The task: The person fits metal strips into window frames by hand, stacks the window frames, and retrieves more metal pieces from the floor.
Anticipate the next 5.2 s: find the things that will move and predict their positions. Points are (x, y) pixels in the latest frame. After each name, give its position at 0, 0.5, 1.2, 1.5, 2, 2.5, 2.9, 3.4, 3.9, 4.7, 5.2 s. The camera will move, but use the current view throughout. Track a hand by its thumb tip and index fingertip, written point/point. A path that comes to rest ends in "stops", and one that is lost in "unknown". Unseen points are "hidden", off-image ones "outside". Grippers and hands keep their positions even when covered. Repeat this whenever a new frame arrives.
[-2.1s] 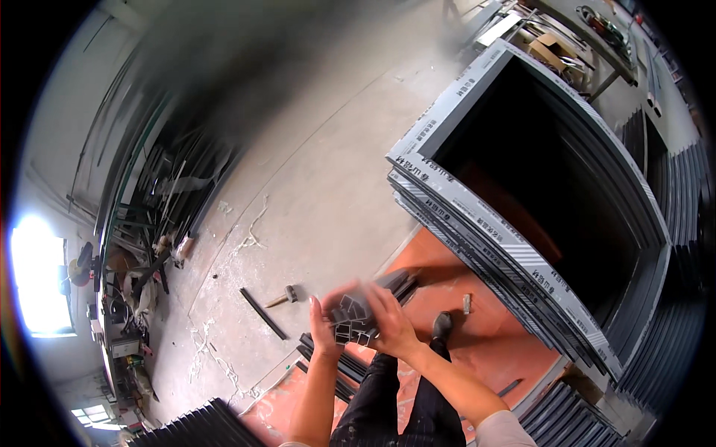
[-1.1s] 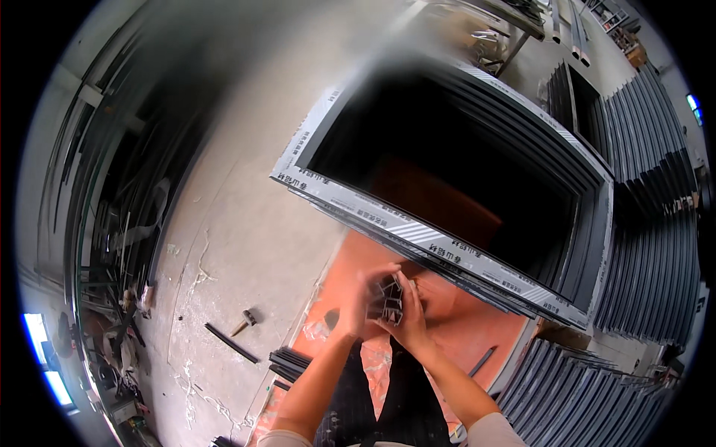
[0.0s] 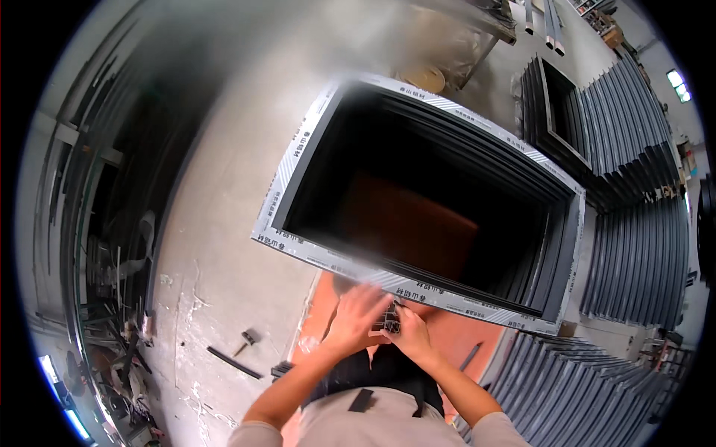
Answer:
bundle of dark metal strips: (388, 320) (386, 319) (379, 306) stops
long grey metal strip: hidden (434, 338) (353, 173) (397, 250) (425, 296) (410, 293) (401, 288) (412, 269) (454, 170) (456, 153) (447, 153)
left hand: (385, 333)/(388, 296) (387, 335)/(397, 301) (335, 39)/(359, 58) (346, 188)/(330, 186) (397, 276)/(379, 261) (373, 275)/(359, 263) (365, 268)/(353, 257) (369, 254)/(367, 236) (414, 144)/(417, 132) (427, 123)/(427, 119) (414, 122)/(416, 115)
right hand: (382, 331)/(391, 306) (428, 337)/(436, 321) (442, 236)/(460, 167) (481, 299)/(486, 279) (498, 315)/(506, 301) (475, 307)/(480, 298) (467, 306)/(474, 306) (482, 285)/(493, 283) (509, 190)/(519, 184) (516, 176)/(526, 164) (514, 165)/(518, 165)

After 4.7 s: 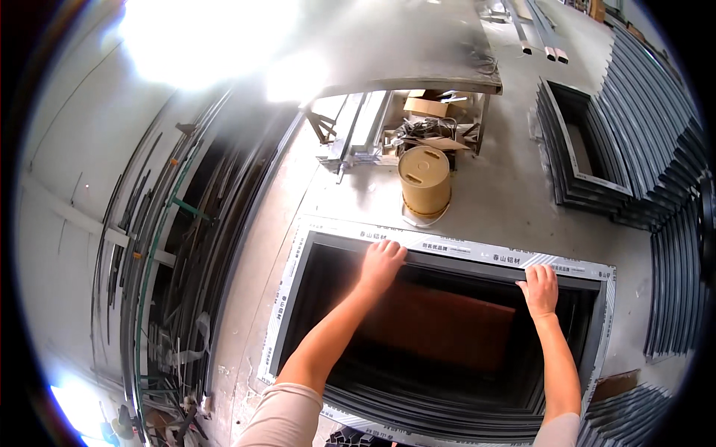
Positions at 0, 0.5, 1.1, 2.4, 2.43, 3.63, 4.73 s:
long grey metal strip: (459, 264) (453, 265) (460, 257) (451, 347) stops
long grey metal strip: hidden hidden hidden hidden hidden outside (437, 401)
left hand: (403, 258)/(402, 254) (392, 255)/(392, 249) (385, 242)/(386, 239) (336, 429)/(340, 420) (335, 430)/(340, 421) outside/(386, 435) (392, 415)/(386, 393)
right hand: (520, 284)/(529, 271) (516, 274)/(521, 273) (515, 273)/(523, 270) outside outside outside outside

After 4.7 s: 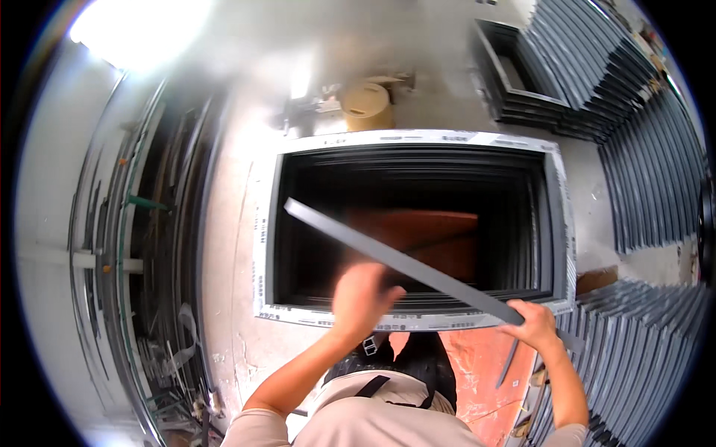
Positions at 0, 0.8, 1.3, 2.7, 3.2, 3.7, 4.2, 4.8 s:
long grey metal strip: (431, 276) (426, 307) (440, 298) (430, 300) (427, 223) (416, 169) stops
left hand: (396, 290)/(383, 266) (376, 319)/(369, 304) (367, 305)/(358, 295) (372, 307)/(361, 299) (371, 240)/(367, 223) (371, 175)/(368, 162) (320, 175)/(323, 183) (324, 164)/(327, 166)
right hand: (499, 328)/(510, 308) (489, 310)/(485, 299) (477, 292)/(476, 288) (487, 329)/(487, 285) (500, 223)/(506, 209) (491, 187)/(496, 174) (498, 178)/(501, 165) (494, 177)/(497, 163)

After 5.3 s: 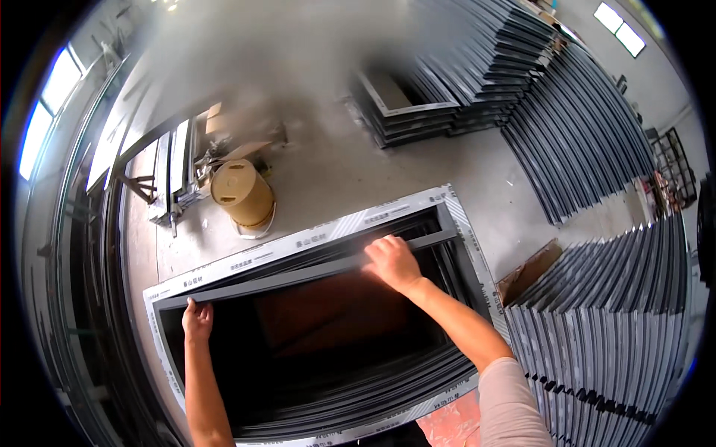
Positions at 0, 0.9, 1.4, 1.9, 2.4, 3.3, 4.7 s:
long grey metal strip: (304, 274) (297, 269) (307, 267) (276, 330) (193, 441) outside outside
small bunch of dark metal strips: hidden hidden hidden hidden hidden (253, 372) (275, 394)
left hand: (188, 298)/(194, 296) (183, 295)/(190, 295) (213, 273)/(222, 273) (218, 334)/(228, 330) outside outside (349, 438)/(346, 437)
right hand: (365, 267)/(370, 253) (369, 259)/(355, 218) (388, 247)/(385, 242) (405, 319)/(407, 307) outside/(313, 431) (319, 412)/(315, 401) (312, 398)/(307, 387)

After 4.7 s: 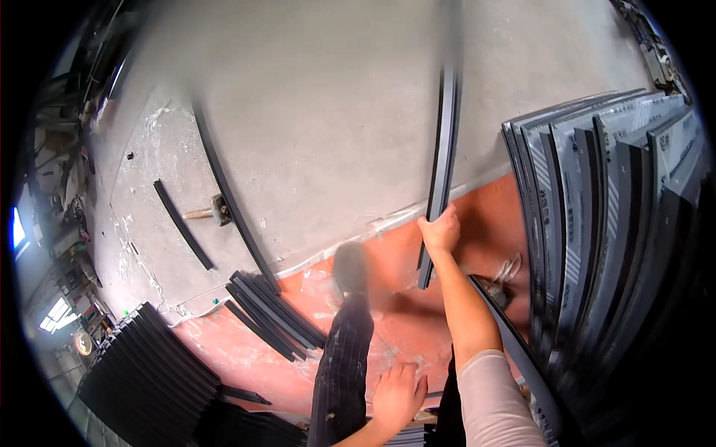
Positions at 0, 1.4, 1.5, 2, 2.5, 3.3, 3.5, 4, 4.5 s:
long grey metal strip: hidden hidden hidden hidden hidden (631, 427) (616, 437) (611, 440) outside
small bunch of dark metal strips: (445, 151) hidden hidden hidden hidden hidden hidden hidden (666, 374)

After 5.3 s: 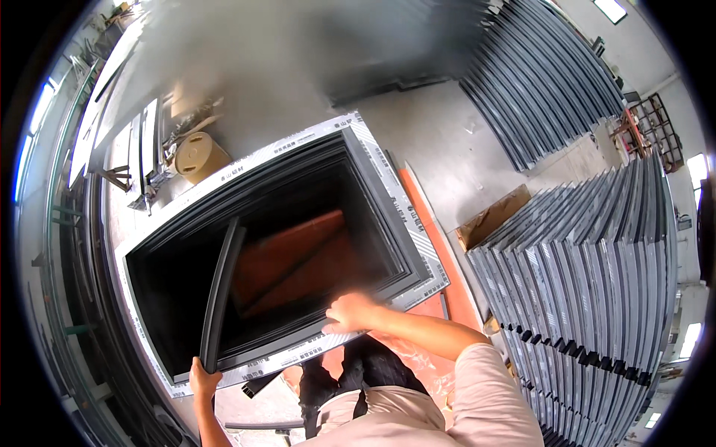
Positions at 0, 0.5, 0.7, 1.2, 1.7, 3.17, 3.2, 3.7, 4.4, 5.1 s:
long grey metal strip: (302, 336) (245, 243) (241, 216) (227, 211) (236, 193) hidden hidden hidden hidden hidden
small bunch of dark metal strips: (217, 313) (145, 344) (144, 391) (173, 405) (135, 374) (185, 356) (188, 355) (219, 340) (109, 403) (174, 341)
long grey metal strip: hidden hidden hidden hidden hidden (353, 165) (357, 165) (346, 182) stops
long grey metal strip: hidden hidden hidden hidden hidden hidden hidden hidden (272, 395) (278, 343)
left hand: (216, 375)/(202, 368) (182, 395)/(171, 395) (191, 415)/(180, 417) (217, 421)/(208, 425) (216, 421)/(213, 422) (218, 409)/(206, 407) (221, 409)/(208, 407) (240, 405)/(231, 386) (121, 405)/(125, 419) (221, 400)/(220, 401)
right hand: (326, 332)/(338, 320) (292, 240)/(309, 226) (279, 210)/(295, 197) (271, 199)/(287, 184) (259, 188)/(268, 174) (404, 183)/(413, 189) (407, 185)/(416, 191) (265, 309)/(248, 307) (338, 333)/(329, 325) (322, 334)/(317, 311)

